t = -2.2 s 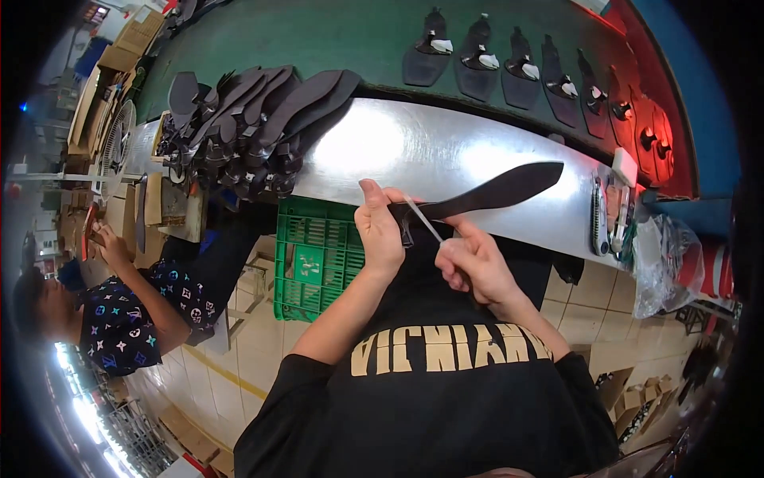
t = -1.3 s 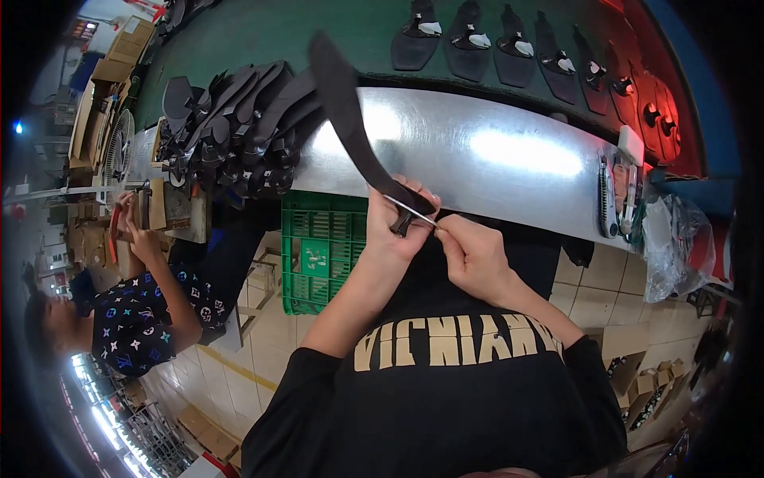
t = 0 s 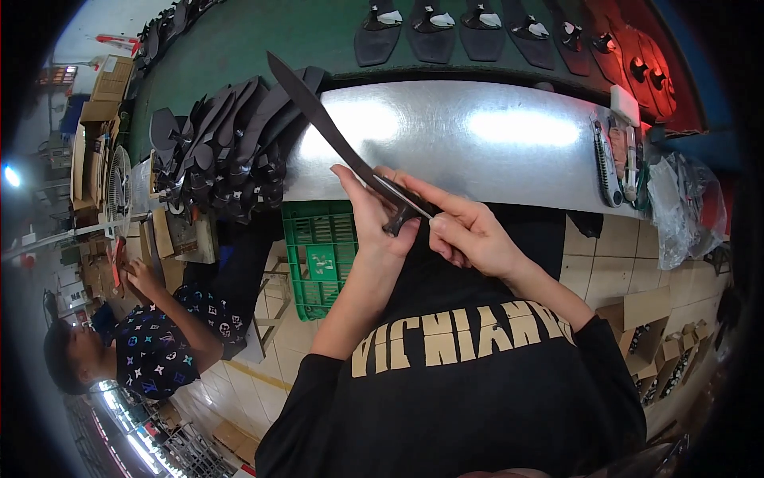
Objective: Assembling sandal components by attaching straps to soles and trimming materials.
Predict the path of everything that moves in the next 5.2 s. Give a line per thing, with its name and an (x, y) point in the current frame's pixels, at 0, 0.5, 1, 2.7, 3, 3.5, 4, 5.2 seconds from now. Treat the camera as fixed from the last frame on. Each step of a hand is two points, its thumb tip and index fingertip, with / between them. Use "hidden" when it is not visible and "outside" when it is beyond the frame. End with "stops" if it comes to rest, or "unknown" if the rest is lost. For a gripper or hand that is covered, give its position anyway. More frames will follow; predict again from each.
wooden-handled awl: (434, 222) (456, 214) (454, 218) hidden hidden (560, 134) (583, 145) (583, 145)
black sole with attached heel: (334, 137) (379, 142) (342, 147) hidden hidden hidden hidden hidden
black sandal sole: (377, 33) (377, 33) (377, 33) (377, 33) (351, 28) (445, 73) (573, 144) (477, 207)
glossy black heel with white patch: (384, 18) (384, 18) (384, 18) (368, 28) (358, 41) (405, 93) (460, 186) (417, 193)
left hand: (336, 164)/(385, 187) (411, 182)/(407, 145) (431, 210)/(394, 151) (369, 29)/(355, 25) (378, 38)/(370, 30) (394, 105)/(385, 84) (449, 194)/(452, 171) (404, 206)/(403, 172)
right hand: (431, 231)/(411, 183) (455, 204)/(431, 173) (453, 212)/(435, 178) unknown

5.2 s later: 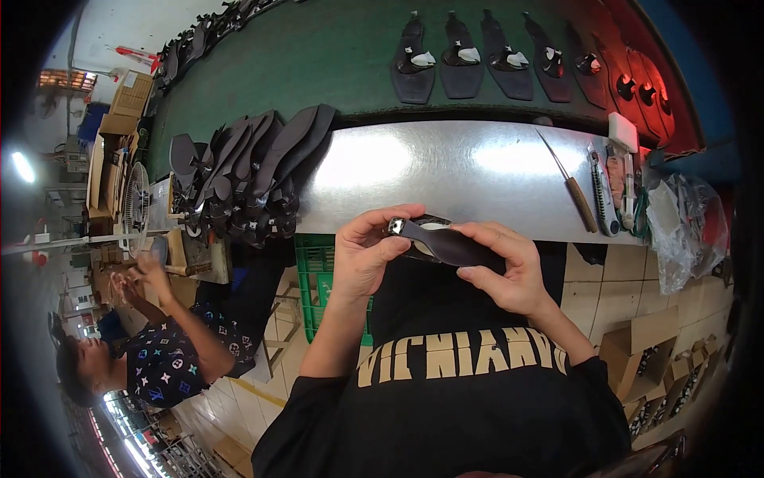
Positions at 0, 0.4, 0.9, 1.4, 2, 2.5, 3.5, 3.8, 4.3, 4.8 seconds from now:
wooden-handled awl: (568, 182) (568, 182) (568, 182) (568, 182) (568, 182) (568, 182) (568, 182) (568, 182) (568, 182) (504, 225)
black sandal sole: (466, 249) (465, 251) (468, 251) (481, 260) (489, 261) (485, 265) (493, 259) (495, 261) (453, 246) (436, 175)
glossy black heel with white patch: (415, 233) (416, 236) (415, 236) (423, 246) (434, 247) (427, 242) (429, 258) (428, 265) (388, 246) (399, 239)
left hand: (404, 245)/(404, 213) (403, 247)/(404, 218) (407, 250)/(409, 217) (410, 259)/(420, 229) (413, 255)/(433, 221) (418, 251)/(429, 218) (420, 243)/(439, 237) (430, 255)/(439, 249) (394, 231)/(405, 224) (393, 212)/(404, 208)
right hand: (465, 270)/(458, 230) (462, 271)/(455, 234) (462, 268)/(455, 232) (461, 272)/(455, 235) (466, 263)/(458, 240) (455, 277)/(449, 260) (458, 263)/(469, 256) (458, 265)/(470, 260) (504, 217)/(503, 201) (507, 225)/(498, 206)

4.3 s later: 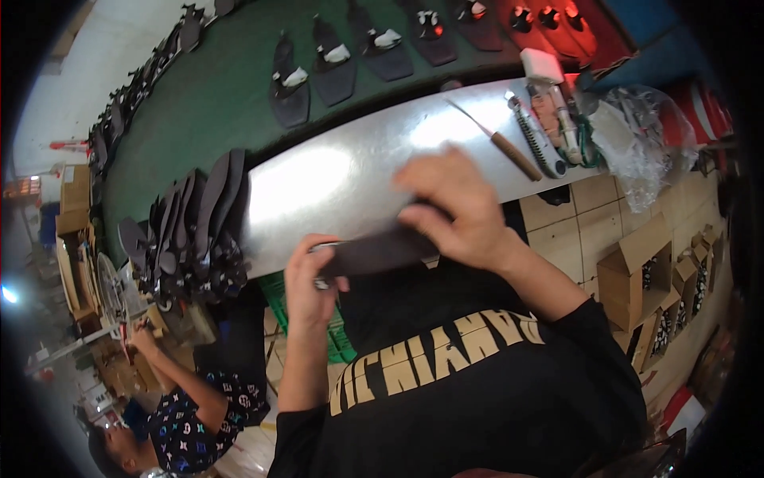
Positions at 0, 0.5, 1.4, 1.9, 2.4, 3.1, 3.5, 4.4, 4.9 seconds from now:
wooden-handled awl: (495, 139) (437, 206) (384, 275) (385, 262) (385, 262) (451, 158) (487, 126) (499, 135) (499, 135)
black sandal sole: (384, 249) (355, 179) (388, 194) (403, 214) (255, 219) (126, 220) (136, 254) hidden hidden
glossy black heel with white patch: (325, 268) (340, 253) (332, 276) (318, 276) (345, 269) (154, 280) (154, 299) hidden hidden
black sandal sole: (289, 87) (289, 87) (289, 87) (289, 87) (289, 87) (289, 87) (289, 87) (288, 107) (386, 218)
glossy black heel with white patch: (290, 80) (290, 80) (290, 80) (290, 80) (290, 80) (290, 80) (290, 80) (279, 106) (346, 247)
left hand: (325, 251)/(335, 240) (325, 230)/(336, 221) (276, 258)/(331, 250) (251, 280)/(325, 255) (309, 231)/(329, 249) (128, 262)/(132, 255) (132, 282)/(140, 285) (276, 123)/(265, 107) (335, 261)/(329, 237)
right hand: (425, 203)/(416, 188) (440, 205)/(425, 189) (379, 274)/(357, 244) (386, 268)/(382, 262) (385, 267)/(383, 265) (452, 165)/(448, 170) (491, 130)/(484, 117) (442, 167)/(434, 143) (391, 254)/(402, 215)

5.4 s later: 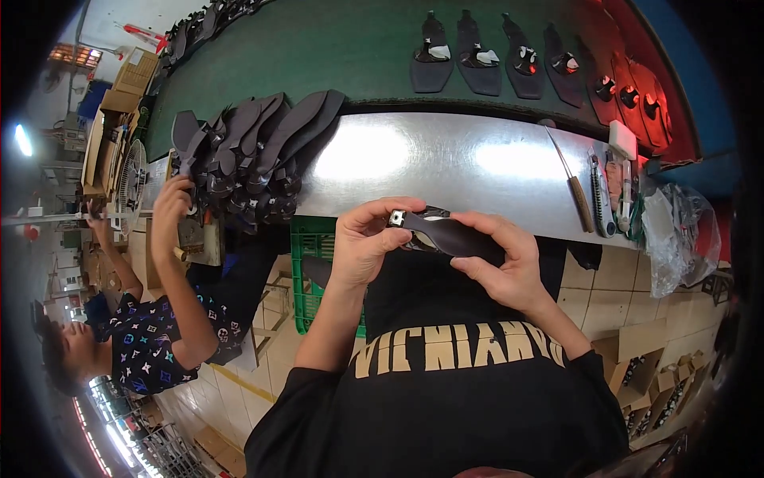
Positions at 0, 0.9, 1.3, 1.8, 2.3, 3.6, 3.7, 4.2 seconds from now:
black sandal sole: (461, 239) (464, 244) (477, 256) (482, 254) (487, 250) (483, 249) (483, 249) (490, 256)
glossy black heel with white patch: (415, 226) (419, 227) (427, 247) (430, 234) (434, 234) (429, 245) (426, 247) (432, 258)
left hand: (407, 235)/(408, 204) (412, 243)/(415, 209) (411, 257)/(426, 229) (417, 245)/(431, 213) (420, 245)/(434, 210) (403, 225)/(424, 211) (405, 227)/(426, 217) (432, 243)/(445, 241)
right hand: (459, 263)/(458, 218) (459, 261)/(455, 221) (455, 267)/(451, 229) (456, 261)/(455, 242) (456, 254)/(451, 242) (457, 258)/(464, 245) stops

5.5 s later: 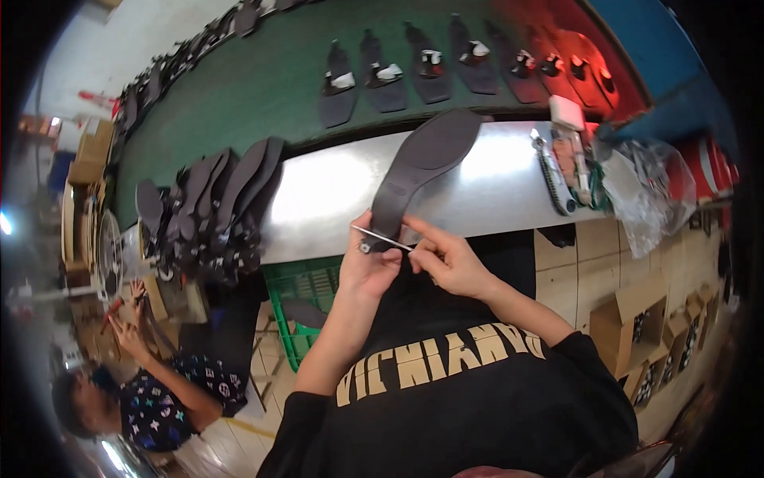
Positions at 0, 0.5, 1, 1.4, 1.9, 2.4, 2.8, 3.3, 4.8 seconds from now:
wooden-handled awl: (418, 252) (403, 267) (403, 258) (399, 258) (384, 293) (408, 250) (408, 261) (458, 189) (518, 167)
black sandal sole: (412, 171) (408, 191) (408, 218) (357, 166) (326, 161) (355, 192) (302, 218) (220, 181) hidden
glossy black heel with white patch: (371, 243) (360, 253) (344, 265) (347, 264) (353, 245) (385, 238) (400, 235) (263, 223) hidden
black sandal sole: (337, 90) (337, 90) (337, 90) (337, 90) (337, 90) (337, 90) (337, 90) (337, 90) (308, 92)
glossy black heel with white patch: (338, 82) (338, 82) (338, 82) (338, 82) (338, 82) (338, 82) (338, 82) (338, 82) (299, 101)
left hand: (364, 211)/(380, 210) (316, 226)/(362, 225) (281, 254)/(354, 237) (300, 218)/(346, 226) (308, 216)/(344, 204) (354, 229)/(371, 200) (389, 256)/(354, 206) (245, 219)/(244, 185) (304, 108)/(294, 101)
right hand: (418, 255)/(404, 218) (400, 270)/(388, 240) (406, 263)/(399, 257) (402, 262)/(398, 261) (389, 299)/(387, 297) (410, 250)/(388, 221) (408, 257)/(388, 228) (456, 201)/(440, 173) (471, 192)/(464, 170)

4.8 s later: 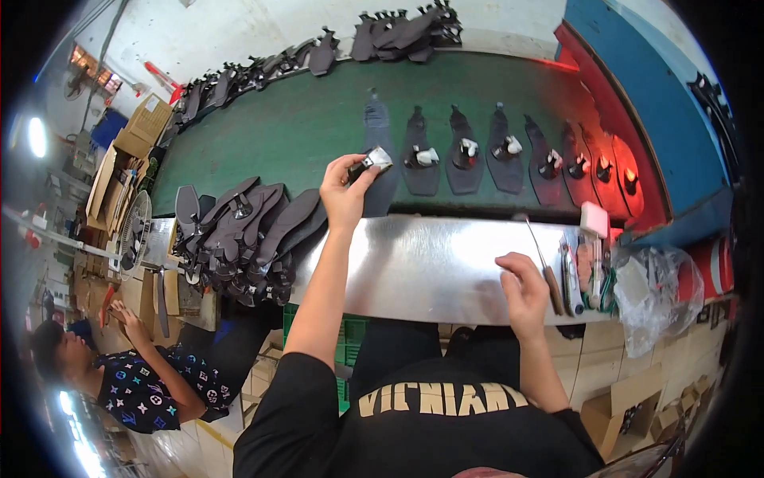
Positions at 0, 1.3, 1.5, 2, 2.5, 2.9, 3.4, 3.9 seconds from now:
black sandal sole: (378, 155) (434, 327) (435, 327) (449, 336) (453, 334) (459, 333) (452, 331) (462, 331)
glossy black heel with white patch: (370, 163) (395, 315) (396, 315) (401, 326) (408, 321) (406, 323) (404, 321) (406, 335)
left hand: (372, 170)/(364, 160) (388, 324)/(387, 298) (389, 325)/(389, 301) (384, 337)/(395, 314) (392, 329)/(405, 304) (397, 329)/(408, 303) (394, 322)/(403, 300) (397, 322)/(415, 313)
right hand: (500, 283)/(499, 263) (433, 344)/(428, 311) (433, 343)/(427, 313) (428, 347)/(421, 317) (427, 340)/(423, 318) (425, 349)/(419, 335) (421, 348)/(422, 337) (436, 336)/(441, 326)

